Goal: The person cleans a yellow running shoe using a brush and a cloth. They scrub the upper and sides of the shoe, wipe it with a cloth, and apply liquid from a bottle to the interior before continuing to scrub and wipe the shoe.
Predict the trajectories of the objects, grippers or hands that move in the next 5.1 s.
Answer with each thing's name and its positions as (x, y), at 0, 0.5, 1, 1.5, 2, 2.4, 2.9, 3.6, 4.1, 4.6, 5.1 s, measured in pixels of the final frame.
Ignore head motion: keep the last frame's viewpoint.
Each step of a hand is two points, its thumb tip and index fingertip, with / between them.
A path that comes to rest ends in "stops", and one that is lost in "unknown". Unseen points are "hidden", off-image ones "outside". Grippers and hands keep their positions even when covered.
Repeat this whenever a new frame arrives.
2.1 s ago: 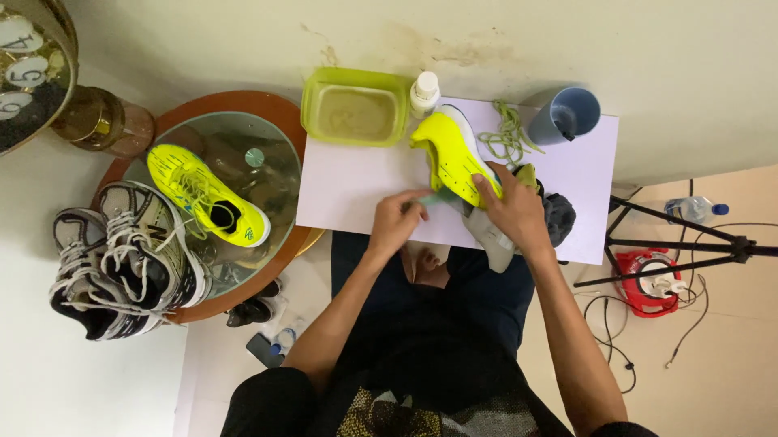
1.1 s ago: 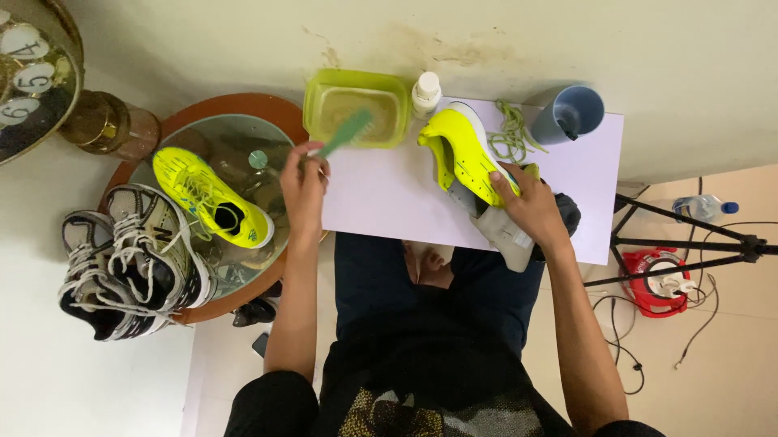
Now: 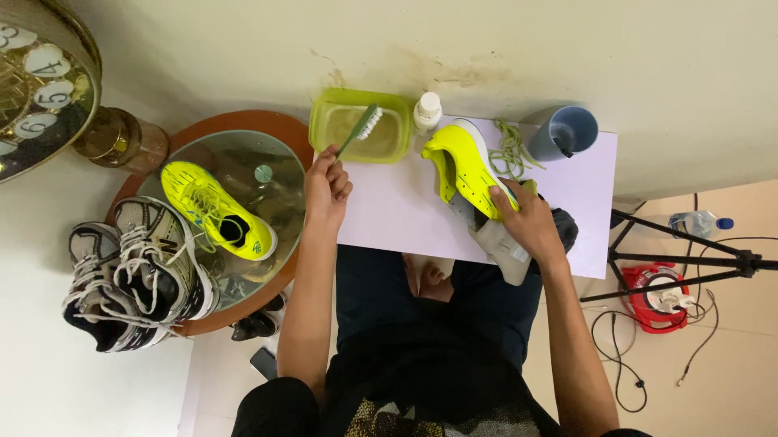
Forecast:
neon yellow running shoe without laces: (470, 175) (473, 175) (472, 175) (472, 174) (473, 174) (472, 174) (472, 173) (473, 173) (474, 174) (467, 175) (453, 184)
green cleaning brush: (357, 131) (371, 150) (372, 146) (359, 141) (364, 140) (368, 144) (367, 142) (425, 202) (446, 192) (441, 209) (427, 213)
left hand: (334, 158)/(335, 152) (352, 180)/(350, 173) (357, 173)/(358, 161) (340, 160)/(344, 149) (347, 155)/(354, 150) (351, 161)/(353, 156) (355, 162)/(352, 148) (412, 213)/(414, 202) (441, 198)/(446, 201) (441, 212)/(443, 202) (431, 217)/(430, 214)
right hand: (489, 185)/(489, 182) (489, 187)/(488, 182) (488, 187)/(488, 184) (488, 187)/(486, 185) (488, 186)/(487, 184) (489, 184)/(489, 182) (490, 184)/(489, 182) (489, 186)/(490, 184) (490, 185)/(490, 181) (483, 187)/(483, 182) (469, 196)/(476, 187)

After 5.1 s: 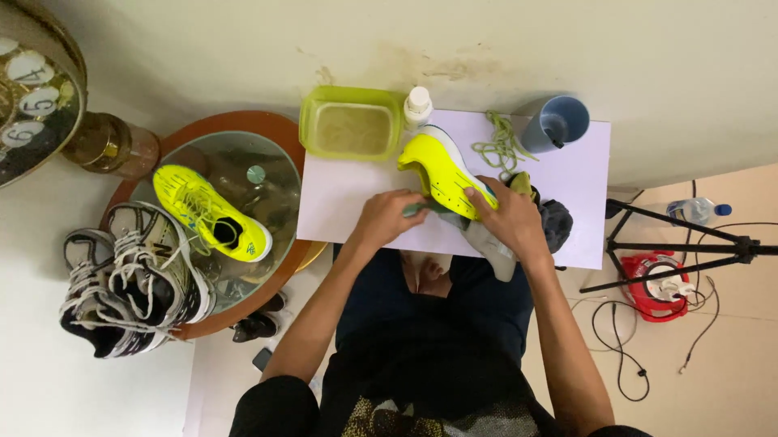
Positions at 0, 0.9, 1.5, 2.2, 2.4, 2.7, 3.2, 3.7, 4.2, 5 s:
neon yellow running shoe without laces: (447, 177) (443, 193) (444, 188) (441, 188) (443, 188) (442, 189) (441, 188) (442, 188) (439, 198) (441, 196)
green cleaning brush: (422, 208) (433, 229) (412, 214) (432, 232) (413, 222) (437, 233) (419, 222) (418, 217) (429, 226) (412, 202)
left hand: (427, 212)/(425, 208) (452, 228)/(448, 227) (417, 215)/(414, 213) (444, 231)/(438, 235) (423, 225)/(416, 224) (439, 240)/(435, 239) (428, 220)/(419, 222) (429, 217)/(424, 212) (444, 228)/(440, 226) (426, 221)/(425, 224)
right hand: (463, 189)/(471, 180) (461, 202)/(470, 187) (462, 197)/(469, 186) (459, 197)/(470, 186) (459, 198)/(469, 185) (463, 193)/(467, 189) (463, 193)/(468, 187) (473, 183)/(475, 202) (467, 193)/(472, 191) (470, 191)/(475, 187)

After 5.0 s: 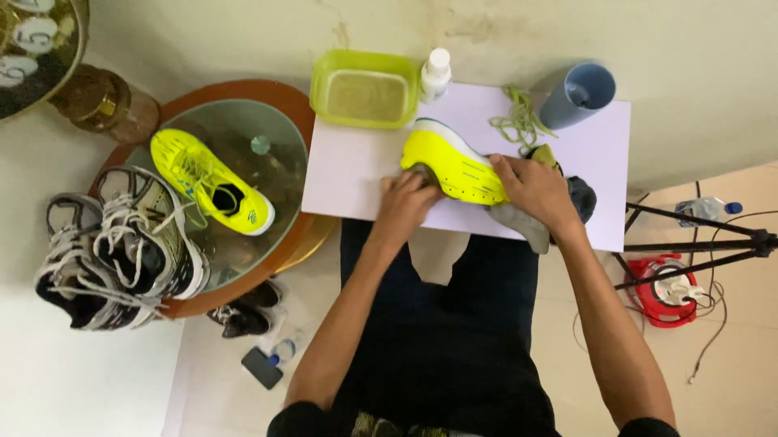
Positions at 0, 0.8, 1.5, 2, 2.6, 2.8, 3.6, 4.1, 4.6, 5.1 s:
green cleaning brush: (425, 177) (430, 182) (434, 187) (434, 187) (453, 197) (455, 204) (465, 205) (469, 209) (462, 206) (454, 205)
left hand: (440, 197)/(438, 202) (468, 209)/(468, 214) (431, 191)/(430, 198) (432, 192)/(426, 201) (455, 201)/(452, 206) (451, 211)/(443, 214) (466, 206)/(464, 216) (472, 207)/(468, 216) (467, 205)/(468, 209) (450, 211)/(446, 214)

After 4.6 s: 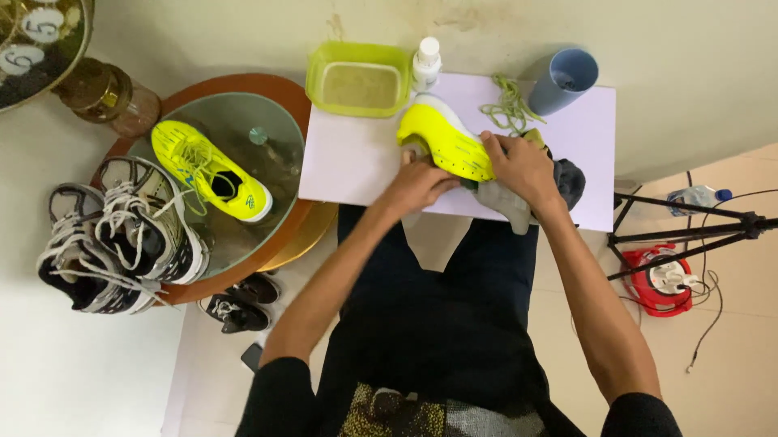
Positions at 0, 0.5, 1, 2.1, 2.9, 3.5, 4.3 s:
neon yellow running shoe without laces: (450, 143) (449, 144) (448, 144) (458, 139) (468, 128) (471, 126) (539, 88)
green cleaning brush: (455, 182) (447, 182) (435, 172) (369, 133) (360, 80) stops
left hand: (459, 181)/(460, 185) (443, 188)/(440, 191) (430, 173)/(425, 178) (359, 133)/(367, 132) (359, 98)/(349, 79) (437, 196)/(442, 196) (508, 197)/(509, 166)
right hand: (482, 132)/(488, 139) (481, 134)/(485, 142) (483, 134)/(484, 144) (489, 126)/(491, 158) (489, 139)/(495, 137) (499, 138)/(494, 133) (581, 118)/(573, 106)

